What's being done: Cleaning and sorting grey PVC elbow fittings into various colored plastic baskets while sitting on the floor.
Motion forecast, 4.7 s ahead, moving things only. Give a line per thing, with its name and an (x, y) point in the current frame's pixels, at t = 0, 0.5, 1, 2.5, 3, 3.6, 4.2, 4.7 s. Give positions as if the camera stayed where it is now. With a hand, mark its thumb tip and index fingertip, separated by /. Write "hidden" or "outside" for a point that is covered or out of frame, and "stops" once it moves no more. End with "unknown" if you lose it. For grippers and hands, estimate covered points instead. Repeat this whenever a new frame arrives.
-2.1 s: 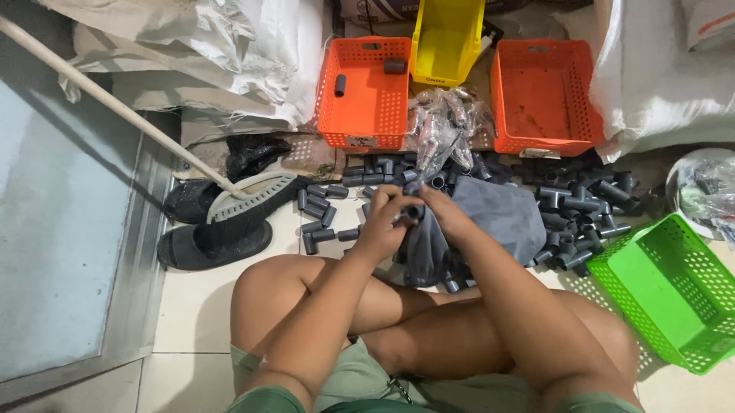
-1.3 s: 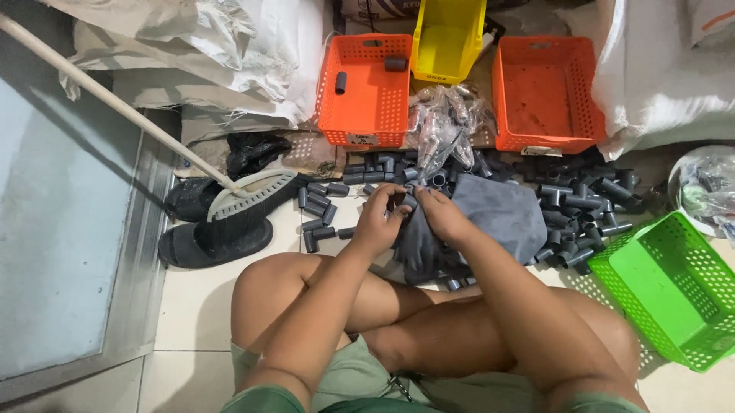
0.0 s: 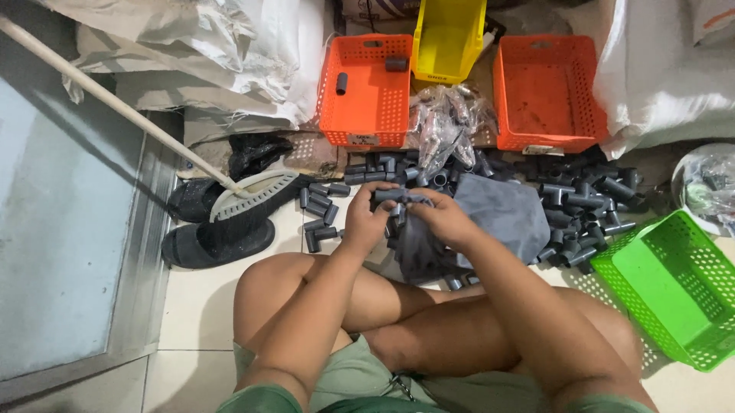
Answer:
grey cloth: (472, 227) (468, 225) (465, 226) (471, 222) (459, 214) (459, 218) (470, 218) (471, 218)
right hand: (408, 209)/(404, 197) (409, 211)/(402, 199) (417, 194)/(411, 191) (418, 199)/(412, 189) (451, 168)/(455, 166) (453, 171)/(454, 168) (418, 198)/(413, 195) (418, 203)/(409, 199)

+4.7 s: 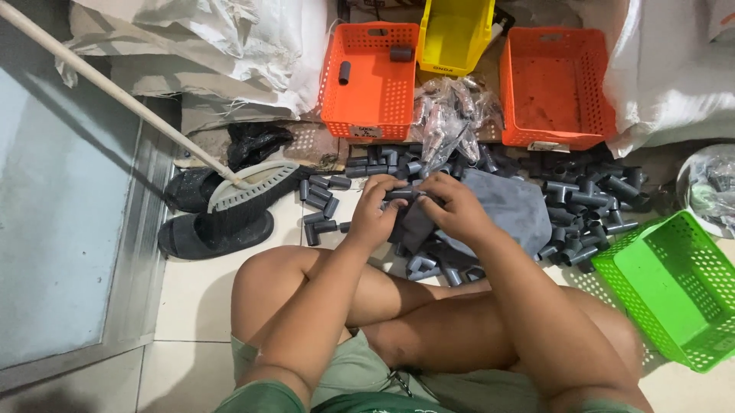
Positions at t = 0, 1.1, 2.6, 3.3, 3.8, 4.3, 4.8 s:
grey PVC elbow fitting: (399, 195) (395, 191) (383, 184) (388, 181) (406, 172) (419, 180) (415, 172)
grey cloth: (478, 215) (472, 215) (466, 220) (477, 218) (474, 235) (456, 237) (463, 238)
left hand: (408, 198)/(405, 185) (406, 195)/(399, 182) (394, 184)/(388, 177) (396, 181)/(398, 181) (419, 173)/(414, 165) (432, 193)/(432, 174) (434, 171)/(419, 161)
right hand: (424, 198)/(415, 193) (425, 195)/(425, 185) (401, 200)/(410, 193) (413, 196)/(415, 204) (429, 187)/(439, 185) (437, 173)/(439, 179) (436, 178)/(441, 181)

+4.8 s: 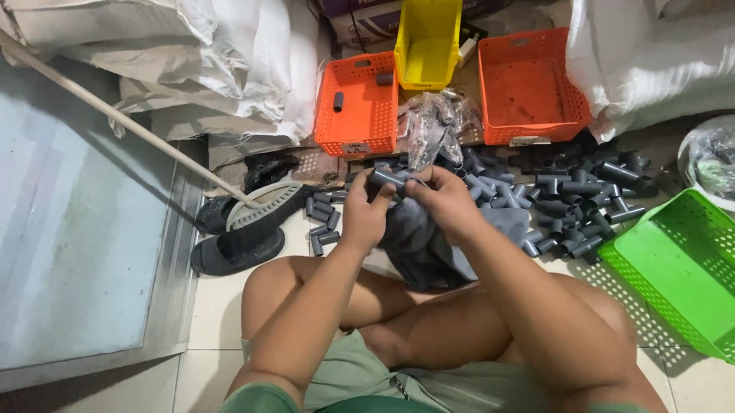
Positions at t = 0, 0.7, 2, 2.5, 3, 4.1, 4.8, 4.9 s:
grey PVC elbow fitting: (385, 181) (379, 199) (373, 202) (375, 200) (381, 201) (375, 198) (371, 205) (372, 199)
left hand: (398, 178)/(390, 172) (388, 207)/(381, 188) (381, 204)/(379, 190) (385, 202)/(385, 193) (388, 200)/(385, 189) (385, 197)/(385, 193) (373, 192)/(378, 201) (383, 196)/(382, 193)
right hand: (406, 186)/(413, 188) (400, 211)/(395, 190) (396, 210)/(391, 197) (400, 211)/(396, 199) (395, 198)/(396, 196) (393, 203)/(394, 202) (385, 214)/(386, 202) (391, 206)/(391, 202)

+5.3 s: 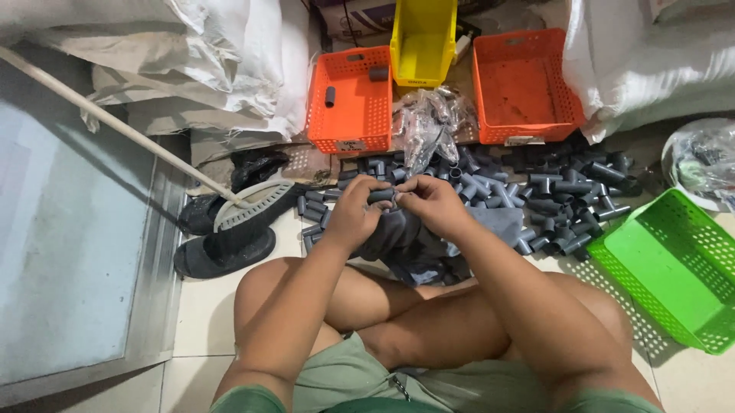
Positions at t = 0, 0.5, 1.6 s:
grey PVC elbow fitting: (381, 196) (358, 192) (374, 185)
grey cloth: (427, 239) (423, 221) (438, 232)
left hand: (388, 198)/(389, 186) (370, 191)/(363, 183) (384, 184)/(382, 175)
right hand: (400, 199)/(399, 194) (423, 177)/(425, 159) (386, 191)/(389, 183)

